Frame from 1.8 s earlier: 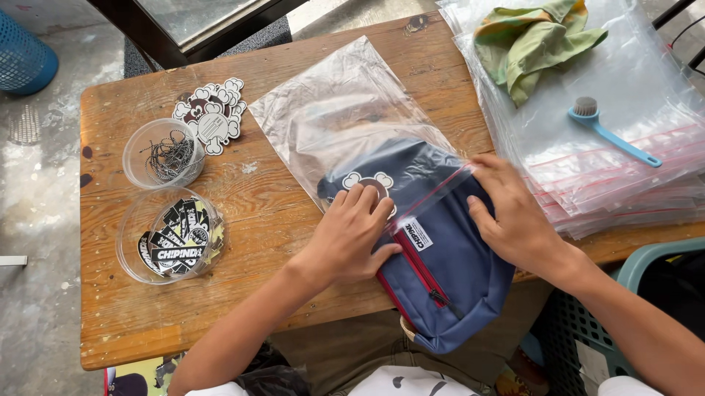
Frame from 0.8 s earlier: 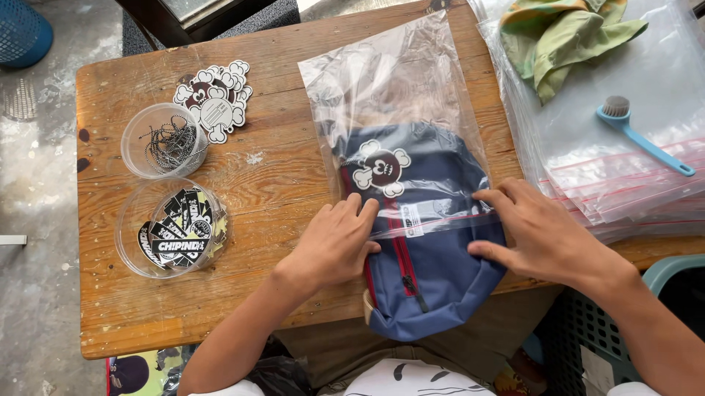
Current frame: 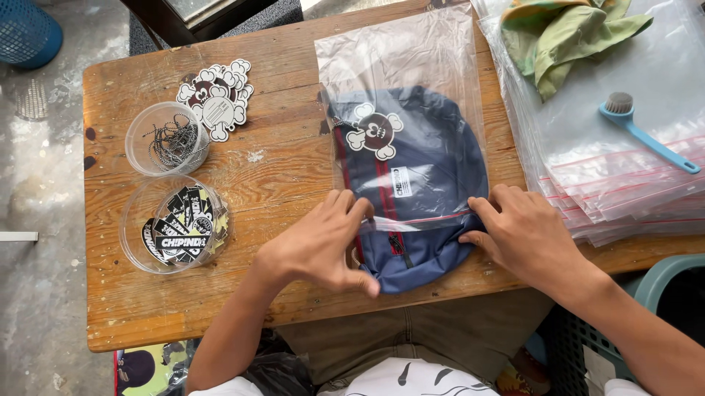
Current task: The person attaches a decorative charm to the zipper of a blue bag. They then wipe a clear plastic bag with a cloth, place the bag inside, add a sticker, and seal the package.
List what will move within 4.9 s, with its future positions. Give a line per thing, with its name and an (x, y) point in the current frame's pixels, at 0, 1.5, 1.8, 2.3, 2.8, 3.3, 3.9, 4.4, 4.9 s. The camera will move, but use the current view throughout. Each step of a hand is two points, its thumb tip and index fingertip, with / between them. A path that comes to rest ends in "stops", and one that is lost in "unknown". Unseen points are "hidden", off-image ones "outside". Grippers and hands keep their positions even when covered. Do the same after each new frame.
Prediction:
blue pouch with red zipper and skull tag: (408, 189) (407, 142) stops
clear zip bag with red seal: (402, 123) (409, 157) (397, 163) (397, 163) (397, 163) (397, 163) (401, 159) stops
black rectangular logo sticker: (182, 242) (182, 242) (182, 242) (182, 222) (182, 196) (182, 165) (488, 237) (414, 263) (400, 218)
left hand: (380, 298)/(364, 220) (343, 265)/(356, 250) (234, 258)/(223, 254) (143, 234)/(133, 209) (126, 267)/(112, 215) (59, 279)/(53, 238) (400, 281)/(424, 226) (397, 230)/(392, 233) (401, 246)/(403, 244)
right hand: (464, 238)/(476, 203) (492, 247)/(482, 240) (412, 234)/(416, 210) (198, 220)/(192, 211) (205, 235)/(209, 223) (201, 196)/(197, 176) (493, 284)/(487, 252) (414, 302)/(406, 274) (392, 257)/(403, 237)

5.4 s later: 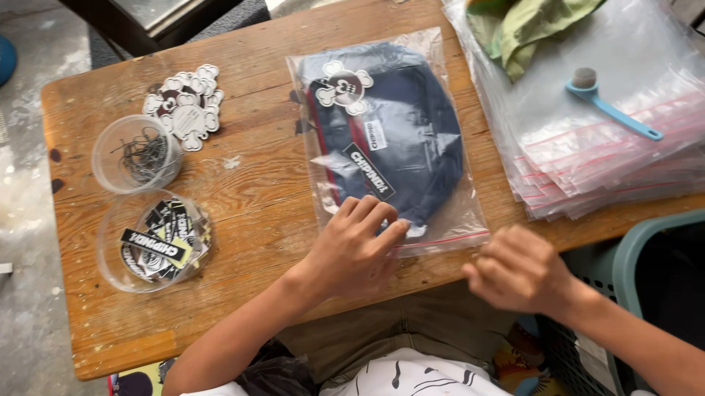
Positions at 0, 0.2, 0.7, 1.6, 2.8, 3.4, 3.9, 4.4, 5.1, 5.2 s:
left hand: (389, 249)/(406, 226) (382, 246)/(401, 223) (374, 251)/(392, 220) (376, 253)/(391, 221) stops
right hand: (467, 267)/(478, 267) (491, 234)/(492, 226) (491, 225)/(491, 228) (480, 231)/(482, 230) (470, 235)/(469, 235) (461, 234)/(463, 236) (456, 232)/(458, 234) (447, 238)/(447, 238) (435, 241)/(435, 240) (439, 243)/(437, 242)

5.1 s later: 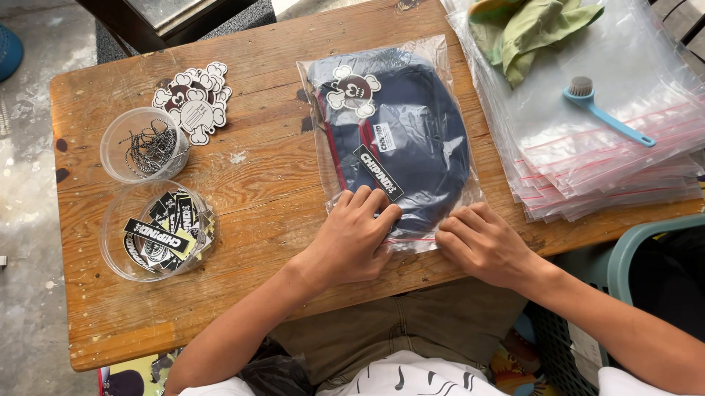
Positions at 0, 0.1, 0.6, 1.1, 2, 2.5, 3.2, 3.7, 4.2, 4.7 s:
left hand: (383, 248)/(392, 220) (383, 248)/(392, 220) (384, 250)/(395, 220) (381, 249)/(388, 222) (379, 251)/(392, 222) (371, 252)/(392, 219) (366, 247)/(385, 217) (363, 247)/(385, 211) (348, 253)/(380, 211) (346, 256)/(381, 205)
right hand: (437, 238)/(436, 237) (440, 240)/(439, 238) (429, 239)/(434, 235) (427, 236)/(428, 240) (418, 237)/(414, 242) (417, 237)/(414, 240) (397, 238)/(401, 240) (390, 239)/(394, 240) (386, 242)/(391, 241) (375, 241)/(380, 239)

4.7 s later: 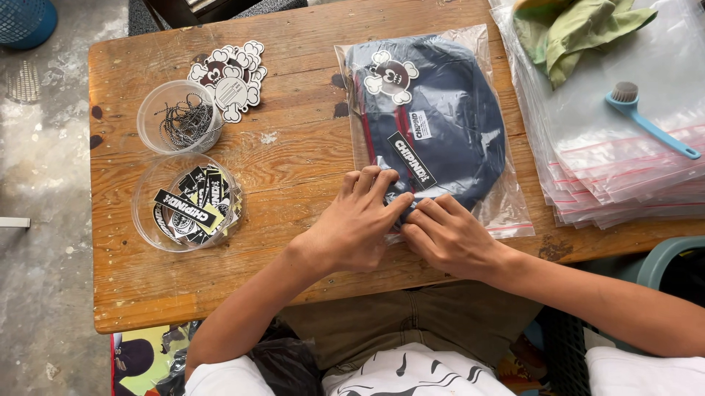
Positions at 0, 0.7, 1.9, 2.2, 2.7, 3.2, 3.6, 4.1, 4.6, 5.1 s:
blue pouch with red zipper and skull tag: (426, 125) (425, 124) (426, 124) (427, 134) (434, 132) (477, 155) (451, 179) (415, 183) stops
clear zip bag with red seal: (427, 135) (428, 135) (428, 132) (428, 140) (425, 138) (463, 164) (438, 187) (403, 186) stops
left hand: (370, 244)/(410, 196) (364, 249)/(401, 198) (357, 248)/(395, 192) (399, 254)/(413, 195) (407, 194)/(383, 190) (460, 230)/(471, 178) (463, 226)/(471, 185) (411, 174)/(415, 116) (417, 163)/(437, 116) (402, 162)/(426, 125)
right hand: (403, 231)/(407, 229) (394, 230)/(398, 230) (379, 247)/(396, 229) (415, 80)/(423, 49) (486, 66)/(505, 64) (564, 111)/(584, 111) (491, 167)/(463, 149) (405, 193)/(432, 133) (381, 203)/(419, 138) (382, 215)/(415, 155)

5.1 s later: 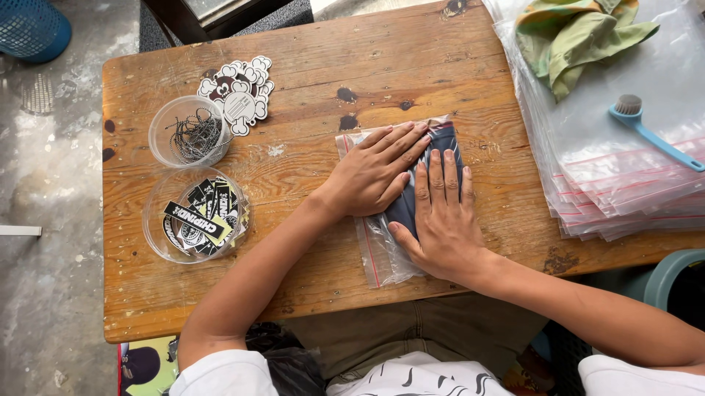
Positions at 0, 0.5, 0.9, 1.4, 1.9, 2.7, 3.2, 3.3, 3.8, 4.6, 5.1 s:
left hand: (407, 175)/(431, 138) (407, 177)/(430, 138) (406, 177)/(429, 139) (407, 177)/(428, 138) (407, 177)/(428, 138) (407, 177)/(427, 137) (412, 183)/(419, 145) (404, 193)/(409, 172) (413, 240)/(412, 206) (416, 239)/(418, 205) (416, 240)/(418, 207)
right hand: (387, 227)/(420, 168) (396, 241)/(415, 184) (387, 273)/(371, 242) (384, 280)/(366, 245) (389, 288)/(368, 254) (387, 286)/(367, 239) (397, 287)/(378, 236) (422, 240)/(402, 214) (342, 132)/(357, 130) (347, 134)/(361, 137) (345, 145)/(357, 146)

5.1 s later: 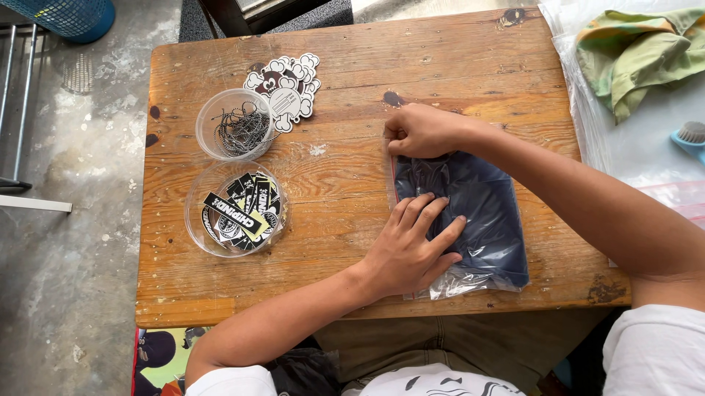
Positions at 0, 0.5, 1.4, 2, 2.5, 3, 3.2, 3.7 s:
blue pouch with red zipper and skull tag: (460, 209) (462, 209) (466, 214) (470, 219) (482, 221) (502, 263) (430, 303) outside
clear zip bag with red seal: (456, 210) (456, 212) (462, 216) (464, 222) (475, 226) (492, 270) (422, 313) outside
left hand: (459, 254)/(465, 220) (460, 256)/(467, 220) (461, 259)/(469, 224) (418, 219)/(434, 207) (420, 205)/(399, 182) (357, 243)/(353, 248) (297, 331)/(287, 351) outside
right hand: (388, 150)/(399, 152) (385, 155)/(397, 155) (392, 165)/(397, 164) (399, 143)/(409, 117) (524, 236)/(534, 193) (601, 254)/(589, 228) (525, 263)/(520, 247) outside

